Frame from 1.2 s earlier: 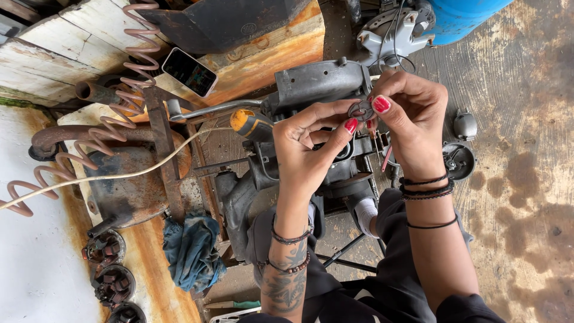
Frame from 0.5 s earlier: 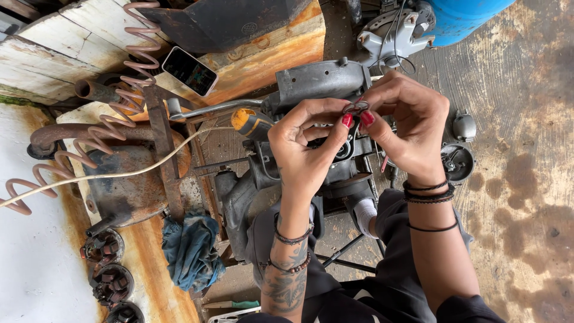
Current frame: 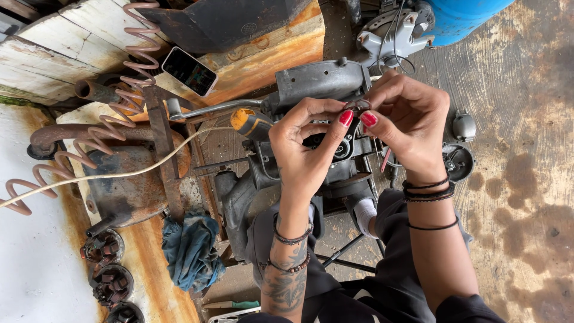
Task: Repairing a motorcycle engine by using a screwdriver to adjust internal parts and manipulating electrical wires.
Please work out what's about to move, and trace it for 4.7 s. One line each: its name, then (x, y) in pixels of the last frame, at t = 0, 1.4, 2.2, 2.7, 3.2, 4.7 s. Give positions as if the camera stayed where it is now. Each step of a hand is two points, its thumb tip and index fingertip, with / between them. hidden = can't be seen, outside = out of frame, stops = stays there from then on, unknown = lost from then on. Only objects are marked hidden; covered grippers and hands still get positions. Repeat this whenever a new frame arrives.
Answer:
small metal washer with ring clip: (357, 106) (360, 110) (367, 118) (368, 120) (368, 117) (368, 122)
left hand: (351, 114)/(345, 110) (350, 115)/(348, 113) (355, 123)/(357, 127) (359, 124)/(364, 128) (365, 127)/(360, 122) (361, 126)/(359, 121)
right hand: (363, 110)/(368, 109) (371, 119)/(372, 112) (382, 113)/(379, 121) (382, 112)/(383, 121) (374, 115)/(379, 117) (374, 106)/(382, 114)

